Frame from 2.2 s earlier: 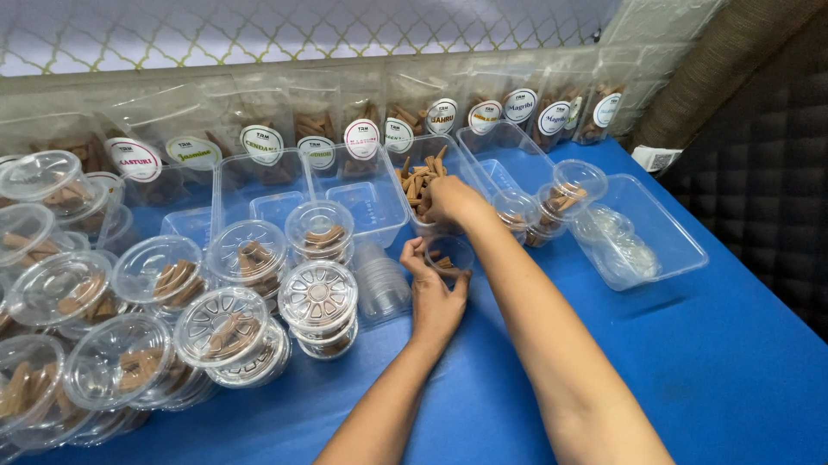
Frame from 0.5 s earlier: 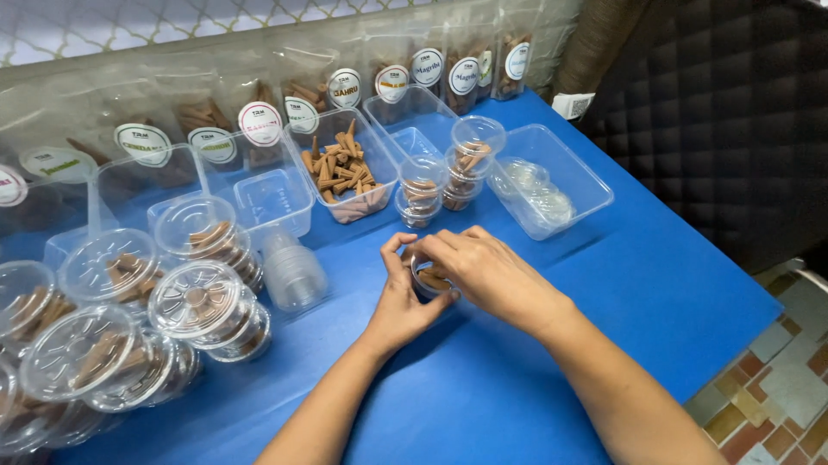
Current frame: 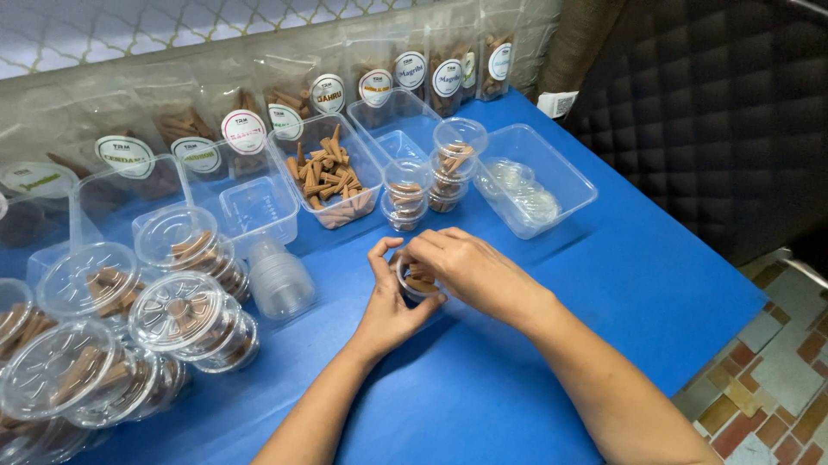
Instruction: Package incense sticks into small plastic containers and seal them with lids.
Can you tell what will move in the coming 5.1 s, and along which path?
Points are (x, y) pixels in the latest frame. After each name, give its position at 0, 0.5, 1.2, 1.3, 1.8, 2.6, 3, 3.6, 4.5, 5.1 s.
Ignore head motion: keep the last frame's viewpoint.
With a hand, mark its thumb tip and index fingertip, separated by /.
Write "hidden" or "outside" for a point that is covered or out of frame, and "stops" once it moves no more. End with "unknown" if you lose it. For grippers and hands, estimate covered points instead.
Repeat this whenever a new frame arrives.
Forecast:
round clear plastic lid: hidden hidden hidden hidden (530, 187) (545, 160) (537, 167) (534, 180) (534, 163) (531, 182)
right hand: (420, 266)/(410, 264) (429, 244)/(423, 240) (526, 196)/(519, 184) (523, 200)/(517, 186) (530, 175)/(536, 173) (560, 155)/(562, 141) (552, 162)/(557, 148) (545, 186)/(549, 150) (549, 175)/(555, 154) (543, 191)/(545, 161)

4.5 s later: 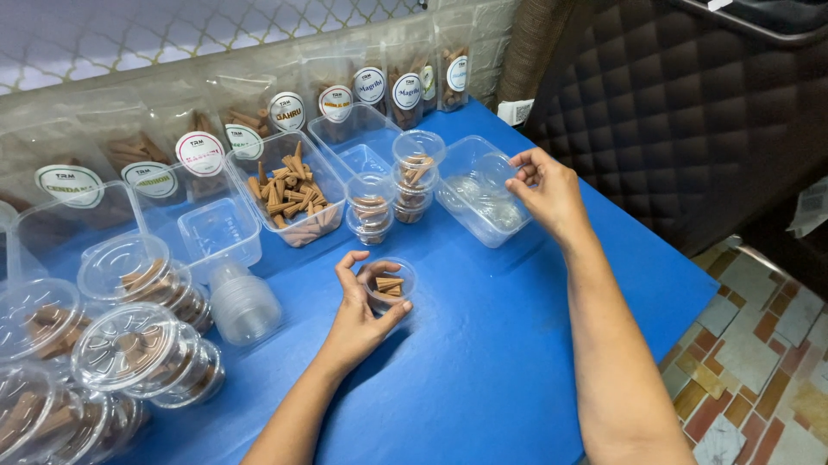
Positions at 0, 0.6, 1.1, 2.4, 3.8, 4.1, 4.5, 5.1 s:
small clear plastic cup: (388, 284) (388, 285) (380, 282) (338, 298) (344, 306) (343, 310) (335, 310) (321, 306)
round clear plastic lid: (494, 174) (493, 192) (496, 172) (335, 290) (342, 300) (342, 304) (333, 306) (319, 300)
left hand: (408, 304)/(368, 258) (408, 306)/(369, 257) (403, 304)/(359, 256) (326, 293)/(316, 278) (325, 293)/(330, 284) (316, 291)/(330, 285) (301, 291)/(314, 286) (280, 293)/(295, 284)
right hand: (509, 185)/(512, 165) (504, 201)/(504, 172) (517, 177)/(514, 137) (346, 280)/(344, 256) (344, 275)/(342, 276) (349, 276)/(348, 284) (345, 282)/(341, 273) (335, 323)/(316, 275)

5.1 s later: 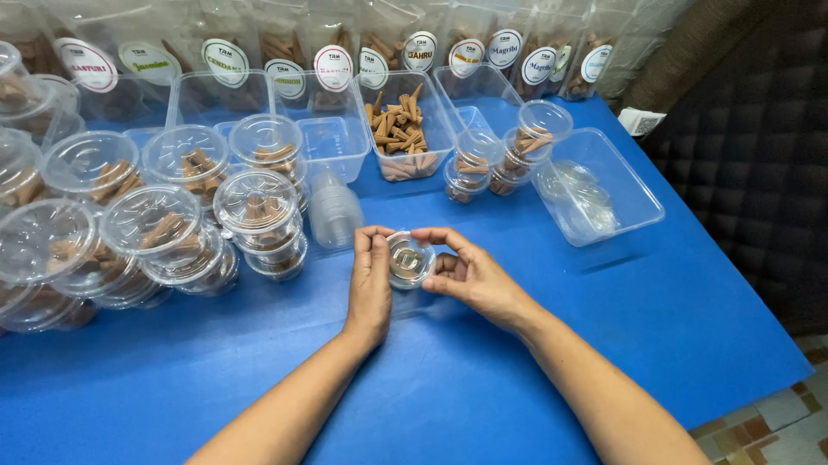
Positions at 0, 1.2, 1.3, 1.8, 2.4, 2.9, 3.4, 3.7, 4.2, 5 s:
small clear plastic cup: (409, 264) (425, 250) (425, 250) (429, 251) (423, 247) (436, 256) (483, 233) (520, 224) (546, 218) (545, 218)
round clear plastic lid: (409, 257) (425, 244) (425, 244) (429, 245) (423, 241) (436, 250) (484, 227) (521, 218) (547, 212) (547, 211)
left hand: (375, 238)/(388, 234) (435, 268)/(413, 220) (438, 268)/(413, 219) (438, 268)/(414, 218) (434, 261)/(403, 217) (448, 273)/(414, 220) (463, 293)/(413, 228) (468, 297)/(424, 233) (466, 294)/(431, 237) (460, 290)/(427, 236)
right hand: (419, 285)/(415, 233) (443, 257)/(431, 214) (443, 260)/(431, 215) (442, 266)/(432, 217) (421, 286)/(431, 215) (418, 280)/(428, 226) (461, 254)/(485, 214) (496, 240)/(531, 214) (519, 233)/(558, 209) (529, 240)/(571, 212)

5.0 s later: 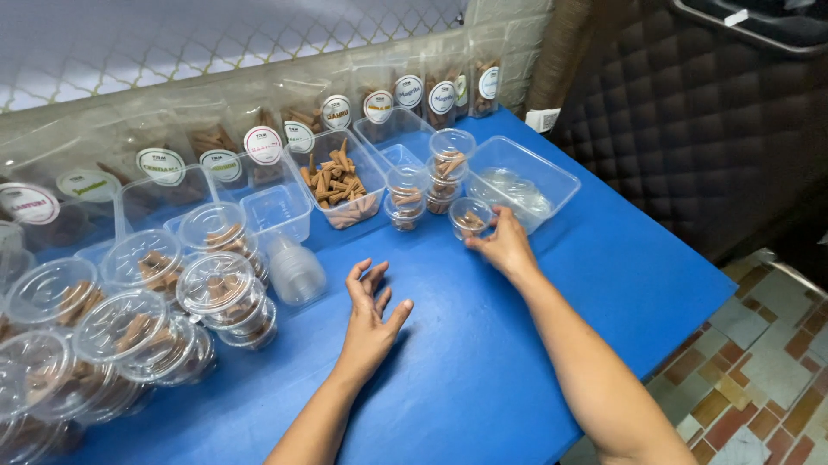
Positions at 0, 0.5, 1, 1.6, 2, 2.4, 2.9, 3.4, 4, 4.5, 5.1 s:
small clear plastic cup: (299, 279) (299, 279) (299, 279) (300, 282) (303, 284) (374, 268) (380, 290) (371, 281) (371, 266) stops
left hand: (411, 303)/(370, 265) (387, 302)/(372, 272) (383, 296)/(369, 267) (386, 299)/(365, 259) (390, 298)/(366, 264) (404, 310)/(354, 274) (413, 307)/(367, 270) (396, 281)/(360, 265) (390, 267)/(354, 249) stops
right hand: (465, 244)/(494, 210) (429, 249)/(431, 248) (313, 286)/(317, 270) (324, 281)/(322, 274) (326, 272)/(320, 265) (372, 249)/(365, 247) (383, 267)/(376, 265) (375, 249)/(373, 248) (361, 199)/(351, 200) (337, 187)/(330, 165) (356, 218)/(353, 219)

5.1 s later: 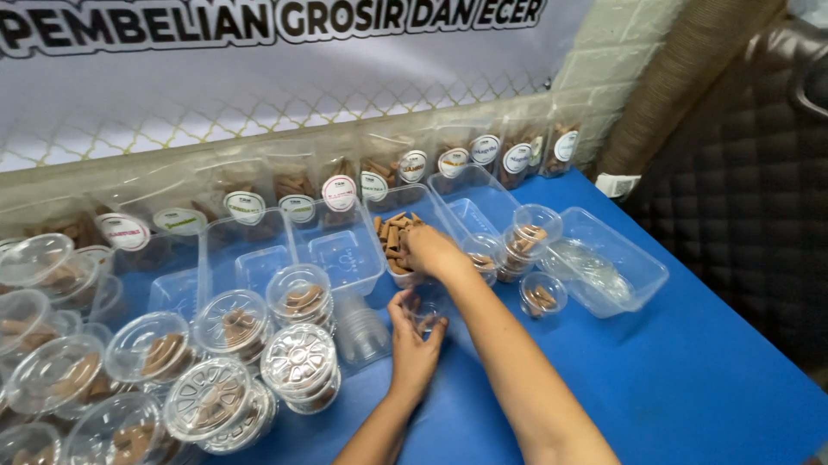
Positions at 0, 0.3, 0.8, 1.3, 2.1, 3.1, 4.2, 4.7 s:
small clear plastic cup: (424, 310) (425, 309) (427, 310) (424, 310) (421, 311) (422, 314) (428, 349) (413, 375)
clear rectangular tub of incense cones: (409, 235) (409, 235) (409, 235) (409, 235) (409, 235) (407, 234) (402, 242) (414, 265)
brown incense cone: hidden hidden (409, 246) (428, 301) (424, 318) hidden hidden hidden
left hand: (442, 320)/(412, 294) (443, 320)/(413, 294) (447, 319)/(412, 287) (455, 321)/(411, 289) (452, 320)/(407, 292) (451, 321)/(405, 293) (457, 359)/(419, 333) (437, 385)/(398, 353)
right hand: (412, 259)/(409, 259) (408, 256)/(406, 260) (421, 248)/(416, 254) (429, 302)/(425, 304) (426, 310)/(423, 311) (382, 266)/(401, 268) (378, 286)/(391, 281) (388, 322)/(403, 315)

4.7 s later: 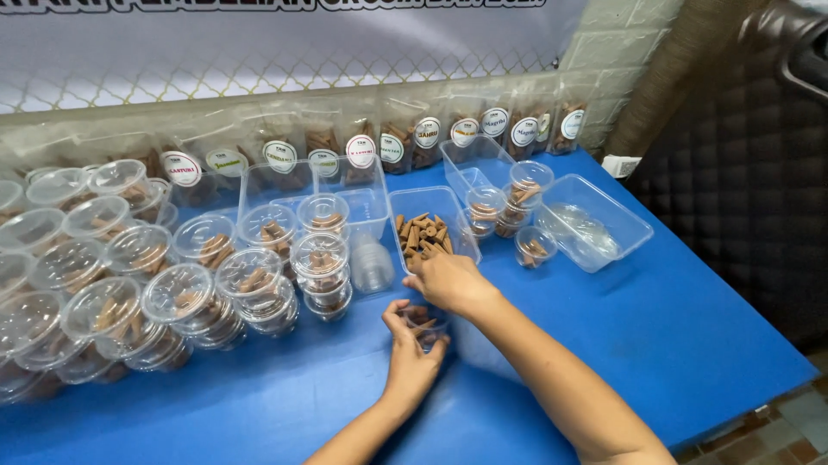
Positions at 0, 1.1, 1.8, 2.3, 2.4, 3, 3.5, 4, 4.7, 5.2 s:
small clear plastic cup: (423, 325) (407, 310) (414, 314) (419, 316) (420, 315) (423, 313) (424, 311) (423, 312) (417, 308) (418, 303)
brown incense cone: hidden (426, 256) (426, 290) (426, 316) (426, 321) (426, 320) (427, 318) (425, 322) (422, 316) (423, 311)
left hand: (444, 336)/(411, 306) (431, 318)/(389, 291) (439, 324)/(398, 297) (443, 332)/(409, 295) (444, 330)/(409, 295) (444, 326)/(407, 294) (442, 325)/(409, 294) (441, 326)/(407, 295) (437, 322)/(401, 286) (437, 321)/(399, 287)
right hand: (404, 278)/(418, 276) (428, 262)/(426, 264) (434, 290)/(428, 289) (420, 318)/(421, 317) (427, 302)/(424, 302) (491, 220)/(494, 203) (485, 221)/(490, 199) (422, 255)/(436, 264) (403, 261)/(425, 279) (414, 256)/(429, 275)

